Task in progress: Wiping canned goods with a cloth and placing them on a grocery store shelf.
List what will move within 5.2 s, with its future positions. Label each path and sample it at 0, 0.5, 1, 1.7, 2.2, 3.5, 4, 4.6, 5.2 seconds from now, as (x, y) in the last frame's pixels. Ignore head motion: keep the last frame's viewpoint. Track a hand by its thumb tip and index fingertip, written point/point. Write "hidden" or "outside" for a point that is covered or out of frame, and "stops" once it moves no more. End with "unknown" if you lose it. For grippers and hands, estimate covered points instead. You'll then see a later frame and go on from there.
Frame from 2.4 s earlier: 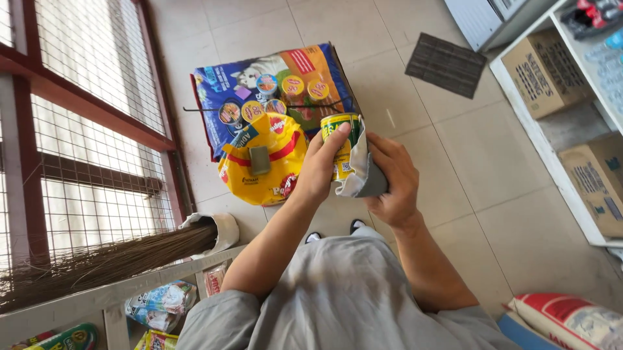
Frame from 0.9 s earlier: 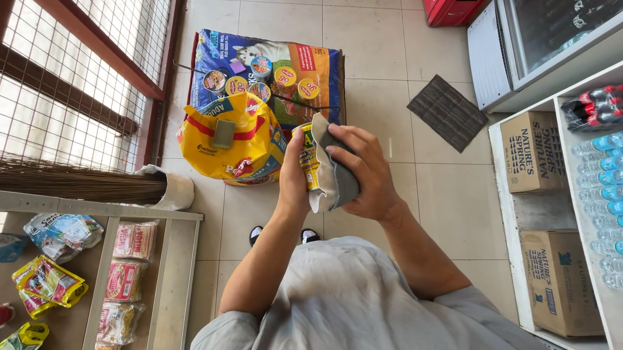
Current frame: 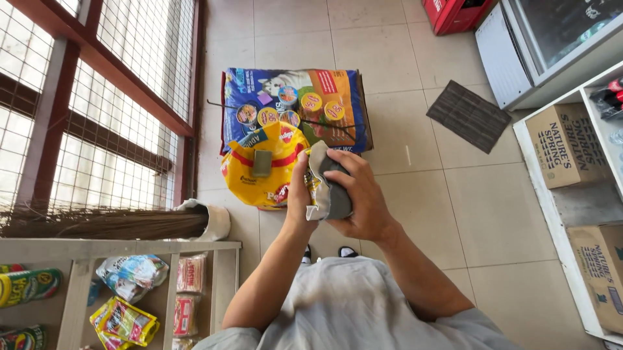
green and yellow Mega sardine can: (315, 180) (297, 162) (304, 163) (343, 160) (366, 163) (385, 153) (383, 147) (436, 149) (420, 146)
grey wiping cloth: (329, 187) (308, 173) (311, 175) (370, 175) (390, 180) (412, 174) (421, 171) (461, 171) (448, 166)
left hand: (298, 153)/(321, 148) (277, 139)/(301, 139) (287, 131)/(305, 141) (324, 133)/(344, 145) (343, 139)/(364, 150) (363, 131)/(380, 137) (361, 114)/(383, 128) (415, 113)/(434, 135) (396, 114)/(417, 139)
right hand: (319, 207)/(325, 172) (296, 184)/(306, 157) (299, 186)/(310, 154) (346, 193)/(366, 151) (370, 198)/(384, 145) (396, 185)/(412, 150) (403, 173)/(414, 149) (422, 181)/(471, 142) (409, 177)/(447, 144)

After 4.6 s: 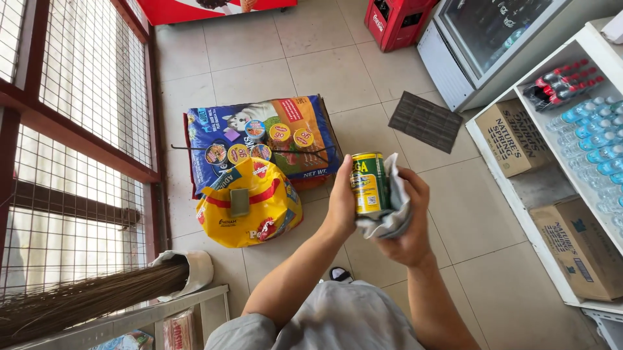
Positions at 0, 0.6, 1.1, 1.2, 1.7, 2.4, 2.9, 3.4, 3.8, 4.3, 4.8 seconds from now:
green and yellow Mega sardine can: (369, 185) (353, 186) (344, 188) (339, 188) (339, 188) (329, 184) (330, 187) (325, 189) (331, 189) (336, 196) (344, 195)
grey wiping cloth: (391, 206) (379, 204) (367, 204) (356, 206) (349, 200) (366, 204) (355, 202) (365, 206) (359, 203) (371, 210) (378, 206)
left hand: (343, 155)/(366, 171) (325, 160)/(350, 178) (315, 161)/(342, 176) (314, 158)/(339, 174) (318, 155)/(341, 173) (304, 153)/(332, 167) (308, 155)/(333, 171) (302, 160)/(327, 172) (306, 161)/(332, 175) (312, 167)/(336, 184) (317, 169)/(344, 184)
right hand: (360, 220)/(393, 179) (347, 221)/(374, 183) (349, 222)/(364, 186) (341, 219)/(356, 187) (342, 219)/(346, 187) (348, 216)/(358, 189) (333, 219)/(351, 191) (340, 217)/(372, 186) (331, 221)/(359, 185) (340, 220)/(370, 194) (351, 223)/(379, 196)

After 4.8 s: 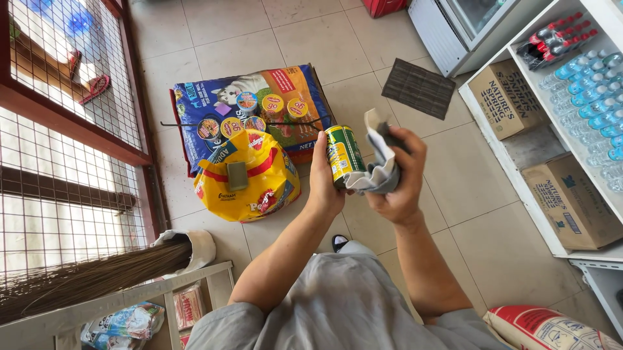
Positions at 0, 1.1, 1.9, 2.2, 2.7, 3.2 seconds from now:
green and yellow Mega sardine can: (344, 156) (382, 171) (341, 196) (332, 200) (315, 209) (314, 230)
grey wiping cloth: (379, 160) (423, 167) (387, 228) (353, 220) (336, 208) (331, 235)
left hand: (316, 129)/(344, 144) (373, 141)/(381, 139) (313, 187)/(324, 171) (304, 199)/(309, 184) (293, 212)/(310, 185) (347, 273)/(323, 213)
right hand: (353, 179)/(380, 151) (408, 189)/(409, 148) (389, 241)/(373, 220) (354, 240)/(344, 215) (313, 225)/(317, 191) (319, 284)/(319, 223)

